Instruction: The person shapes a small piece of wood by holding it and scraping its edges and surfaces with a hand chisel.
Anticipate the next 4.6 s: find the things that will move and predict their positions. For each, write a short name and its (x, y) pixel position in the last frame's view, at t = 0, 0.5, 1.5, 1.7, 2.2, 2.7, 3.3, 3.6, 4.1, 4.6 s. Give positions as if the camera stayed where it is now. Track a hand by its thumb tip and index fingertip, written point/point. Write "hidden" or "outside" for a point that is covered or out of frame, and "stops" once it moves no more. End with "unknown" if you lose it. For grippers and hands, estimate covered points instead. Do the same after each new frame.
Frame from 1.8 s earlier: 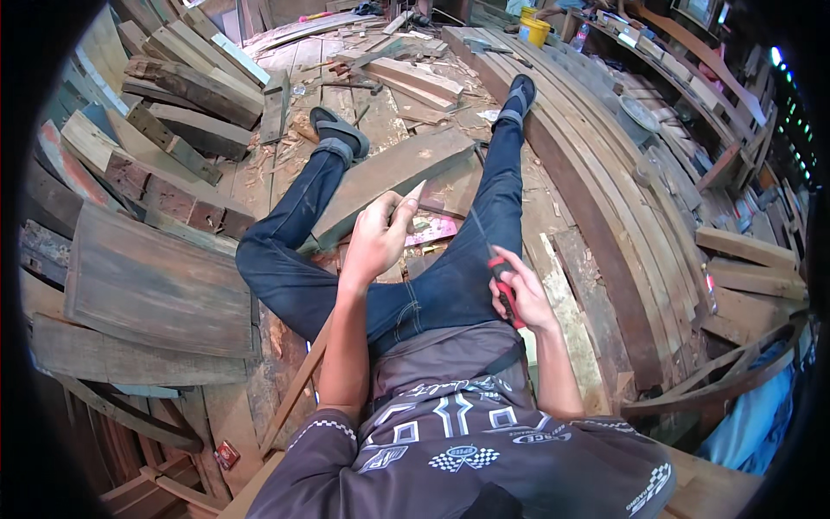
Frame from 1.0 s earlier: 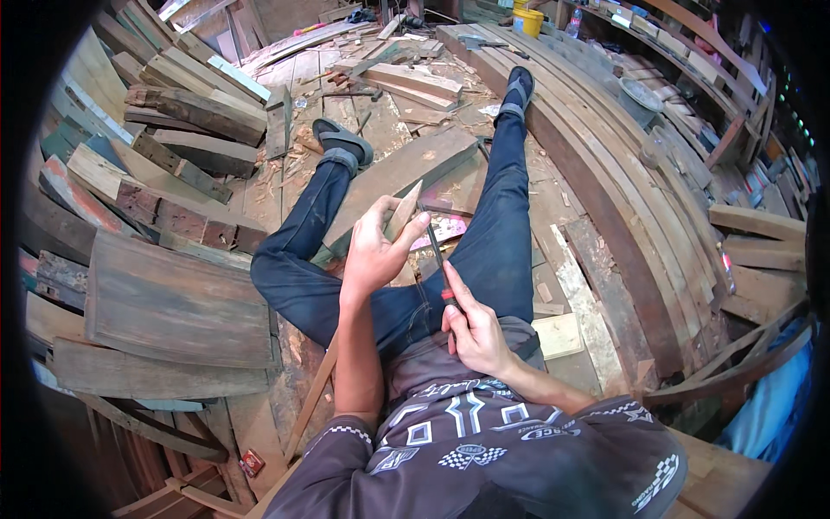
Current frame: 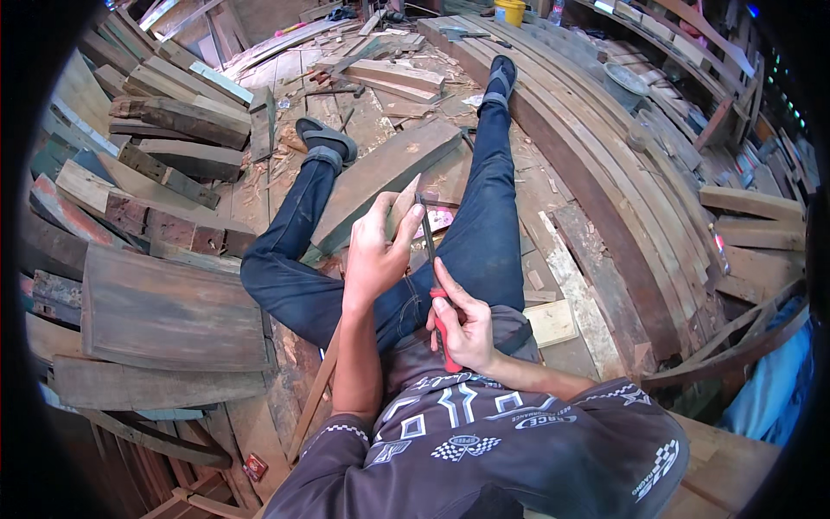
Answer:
long pointed wooden stick: (333, 345) (337, 341) (344, 333) (345, 331) (346, 329) (346, 341) (342, 344) (349, 332) (346, 333) (346, 338)
right hand: (434, 303)/(435, 261) (437, 302)/(439, 263) (436, 298)/(441, 260) (437, 297)/(442, 257) (434, 296)/(441, 256) (432, 295)/(443, 252) (434, 289)/(450, 240) (495, 328)/(479, 312) (508, 484)/(493, 489) (565, 478)/(493, 489)

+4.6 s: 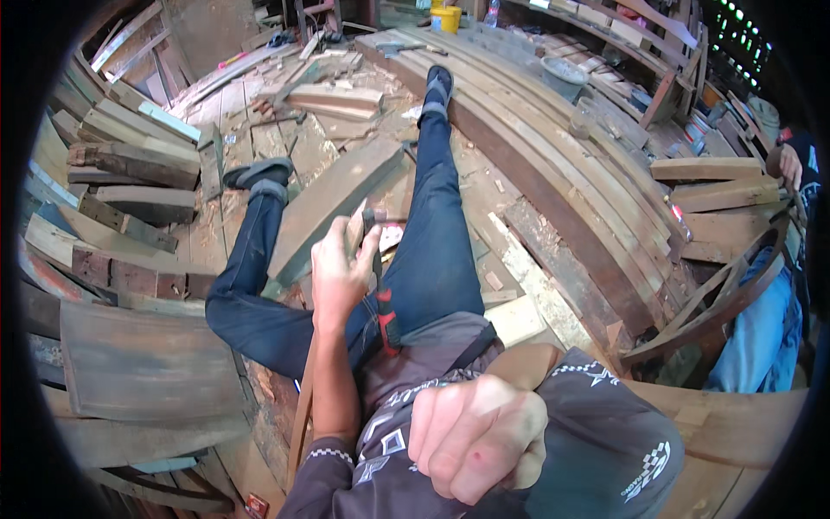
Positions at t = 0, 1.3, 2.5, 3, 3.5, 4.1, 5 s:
red-handled chisel: (383, 291) (378, 279) (395, 272) (391, 281) stops
long pointed wooden stick: (310, 363) (301, 358) (326, 295) (323, 295) (327, 304) stops
left hand: (376, 230)/(352, 229) (368, 216)/(346, 222) (360, 203)/(361, 193) (363, 202)/(359, 195) (372, 201)/(365, 198) stops
right hand: (523, 475)/(460, 492) (377, 307)/(377, 292) (401, 297)/(397, 249) (399, 303)/(394, 256) stops

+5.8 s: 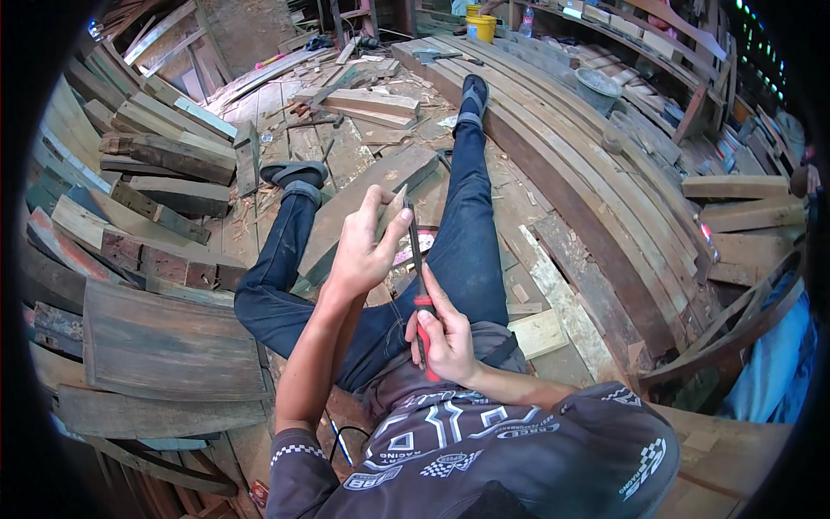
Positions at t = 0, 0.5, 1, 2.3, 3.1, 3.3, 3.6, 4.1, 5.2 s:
left hand: (406, 214)/(398, 205) (400, 206)/(391, 204) (393, 202)/(388, 208) (391, 207)/(394, 208) stops

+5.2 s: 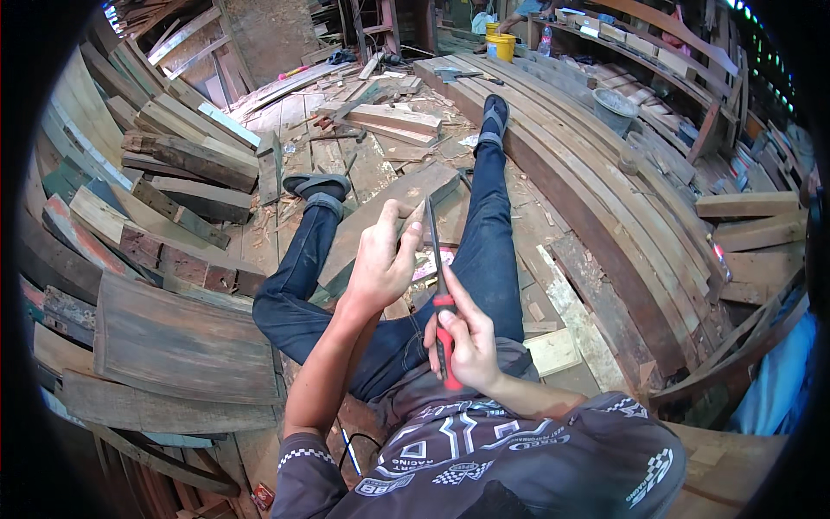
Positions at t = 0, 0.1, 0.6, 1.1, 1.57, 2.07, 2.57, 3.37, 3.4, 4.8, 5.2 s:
red-handled chisel: (442, 289) (442, 292) (437, 301) (439, 300) (433, 301) (434, 301) (431, 293) (427, 303) (427, 303) (426, 292) (420, 297)
long pointed wooden stick: (368, 327) (368, 327) (362, 326) (365, 329) (360, 327) (363, 328) (358, 328) (355, 327) (355, 326) (353, 328) (347, 331)
left hand: (413, 222)/(414, 219) (415, 222)/(414, 219) (405, 218)/(408, 216) (411, 220)/(413, 216) (403, 217)/(405, 215) (406, 219)/(409, 220) (400, 215)/(403, 216) (397, 217)/(401, 215) (397, 216)/(400, 215) (397, 216)/(396, 210) (389, 210)/(391, 204)
right hand: (443, 319)/(445, 269) (444, 318)/(446, 268) (441, 329)/(439, 279) (444, 327)/(444, 275) (437, 329)/(435, 279) (441, 330)/(440, 277) (431, 321)/(433, 271) (435, 324)/(433, 273) (434, 324)/(432, 273) (429, 322)/(430, 269) (424, 324)/(425, 272)

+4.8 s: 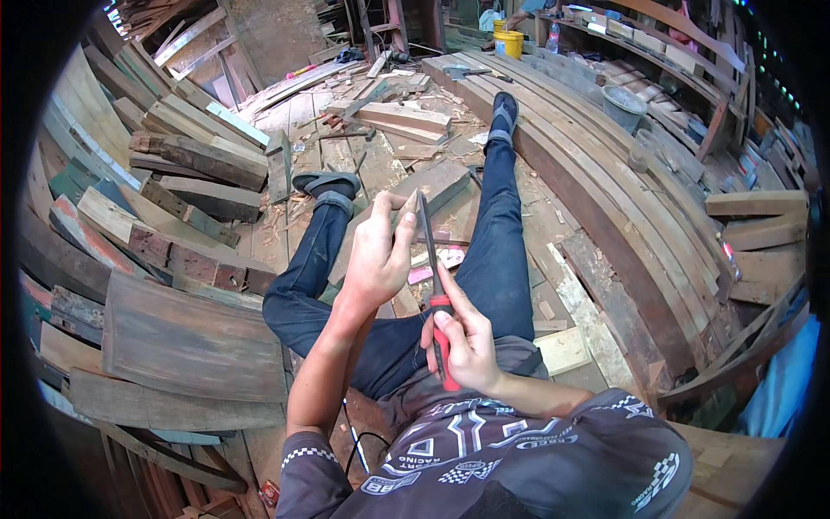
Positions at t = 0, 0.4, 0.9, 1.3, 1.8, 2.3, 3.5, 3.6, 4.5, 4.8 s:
red-handled chisel: (437, 289) (431, 295) (435, 300) (438, 303) (458, 258) (483, 253) (482, 258) (481, 259) (477, 265) (478, 266)
long pointed wooden stick: (364, 326) (358, 328) (364, 325) (366, 326) (368, 328) (370, 311) (366, 305) (363, 306) (359, 306) (355, 306)
left hand: (408, 213)/(407, 208) (400, 208)/(403, 202) (405, 210)/(405, 202) (410, 213)/(411, 206) (412, 215)/(410, 206) (413, 216)/(416, 187) (395, 208)/(416, 190) (393, 202)/(414, 197) (393, 174)/(403, 215) (397, 199)/(401, 202)

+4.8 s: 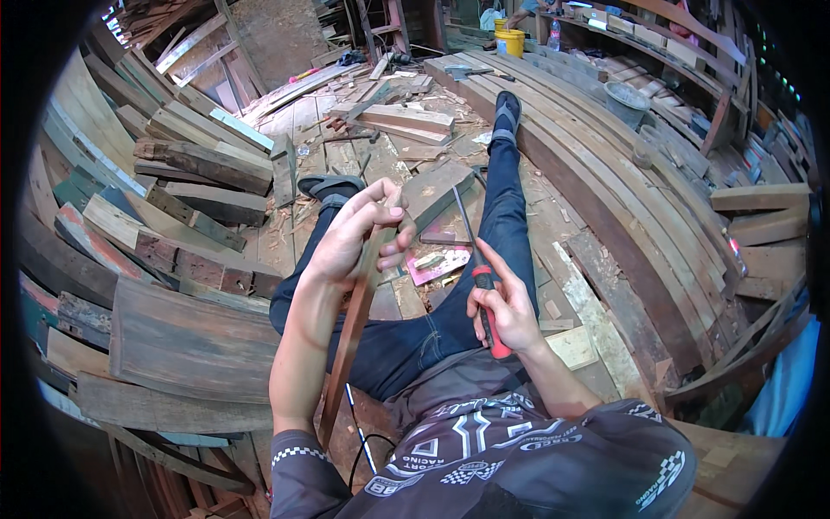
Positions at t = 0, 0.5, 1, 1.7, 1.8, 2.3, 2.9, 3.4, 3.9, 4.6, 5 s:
red-handled chisel: (481, 267) (459, 283) (452, 295) (451, 305) (450, 309) (448, 311) (448, 310) (460, 300) (452, 317) stops
long pointed wooden stick: (358, 309) (356, 317) (359, 332) (355, 352) (353, 359) (417, 211) (421, 211) (438, 217) (419, 219) stops
left hand: (397, 202)/(403, 205) (397, 202)/(408, 197) (404, 213)/(408, 189) (420, 227)/(410, 192) (421, 229)/(411, 194) (427, 225)/(419, 206) (431, 223)/(420, 219) (445, 226)/(438, 228) (436, 233)/(425, 216) (440, 231)/(426, 221) (437, 227)/(431, 220)
right hand: (477, 293)/(480, 240) (461, 311)/(458, 253) (459, 316)/(448, 263) (458, 327)/(449, 272) (457, 331)/(449, 275) (455, 335)/(449, 278) (454, 333)/(451, 276) (465, 325)/(465, 267) (458, 341)/(454, 283) stops

